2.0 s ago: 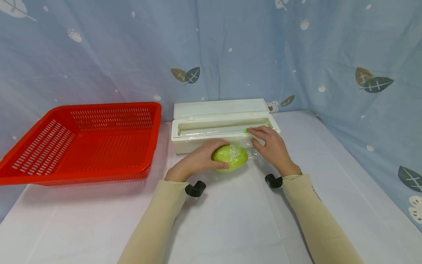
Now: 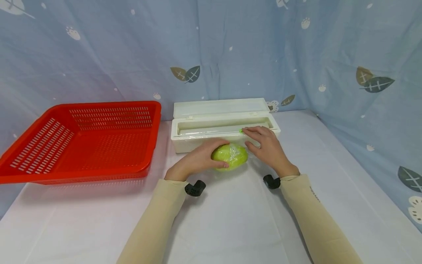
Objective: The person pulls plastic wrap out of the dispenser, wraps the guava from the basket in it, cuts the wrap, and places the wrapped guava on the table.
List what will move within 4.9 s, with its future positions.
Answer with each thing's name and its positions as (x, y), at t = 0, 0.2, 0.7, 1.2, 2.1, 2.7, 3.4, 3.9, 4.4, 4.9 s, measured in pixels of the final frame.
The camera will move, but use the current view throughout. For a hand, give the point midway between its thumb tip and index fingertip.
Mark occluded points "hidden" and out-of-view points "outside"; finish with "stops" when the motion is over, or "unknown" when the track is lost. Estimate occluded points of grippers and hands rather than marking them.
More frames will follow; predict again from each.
small green cutter slider: (242, 131) (242, 131) (240, 131) (239, 131) (238, 131) (237, 131) (235, 131) stops

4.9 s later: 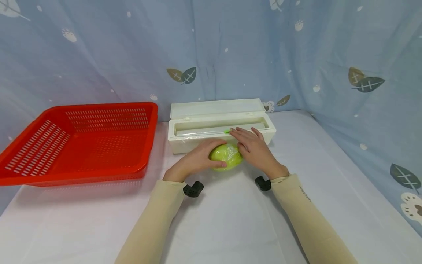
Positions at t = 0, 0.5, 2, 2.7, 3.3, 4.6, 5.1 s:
green guava: (226, 156) (225, 156) (225, 156) (225, 157) (222, 157) (218, 159) (218, 160)
clear plastic wrap sheet: (231, 150) (230, 150) (229, 151) (230, 151) (224, 151) (215, 154) (212, 154)
left hand: (225, 155) (225, 154) (225, 154) (225, 154) (226, 154) (215, 151) (206, 141)
right hand: (233, 137) (234, 136) (231, 137) (230, 137) (222, 138) (210, 157) (209, 160)

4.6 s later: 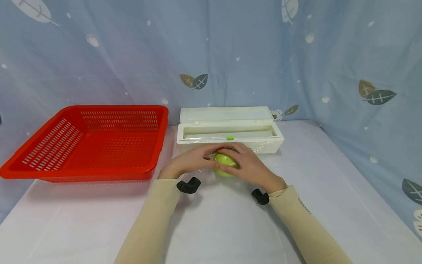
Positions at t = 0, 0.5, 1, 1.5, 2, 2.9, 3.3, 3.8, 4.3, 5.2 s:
left hand: (224, 155) (215, 145) (224, 145) (223, 146) (226, 146) (228, 147) (227, 147) (227, 146) (226, 147) (220, 145)

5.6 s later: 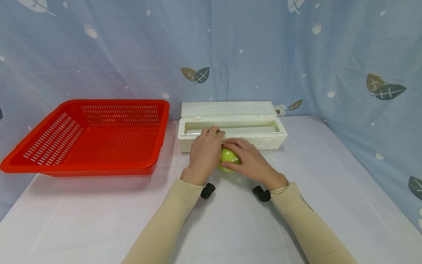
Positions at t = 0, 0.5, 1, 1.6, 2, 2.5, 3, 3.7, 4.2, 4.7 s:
clear plastic wrap sheet: (227, 153) (227, 154) (226, 153) (224, 153) (223, 153) (221, 153) (221, 153) (220, 154) stops
left hand: (220, 139) (219, 137) (217, 136) (215, 135) (212, 133) (210, 134) (207, 134) (204, 134) (200, 134) (196, 134)

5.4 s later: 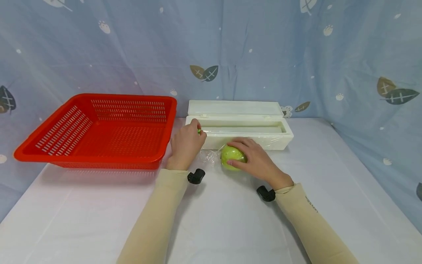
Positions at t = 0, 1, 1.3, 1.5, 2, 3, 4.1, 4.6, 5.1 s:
clear plastic wrap sheet: (223, 152) (223, 152) (223, 152) (222, 152) (221, 152) (221, 154) (234, 153) (234, 153) (230, 154)
left hand: (198, 130) (191, 127) (192, 128) (197, 130) (196, 146) (202, 155) (230, 156) (227, 151) (225, 150)

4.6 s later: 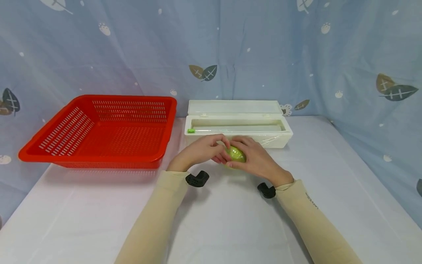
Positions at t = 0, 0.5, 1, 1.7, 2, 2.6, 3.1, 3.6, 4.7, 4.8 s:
clear plastic wrap sheet: (233, 152) (229, 152) (228, 151) (236, 149) (240, 151) (240, 149) (236, 150) (234, 148) (252, 148) (253, 148)
left hand: (226, 149) (224, 149) (219, 148) (234, 145) (239, 153) (244, 165) (226, 151) (238, 147) stops
right hand: (226, 154) (226, 153) (226, 153) (231, 146) (231, 145) (233, 145) (230, 146) (229, 147) (270, 143) (272, 146)

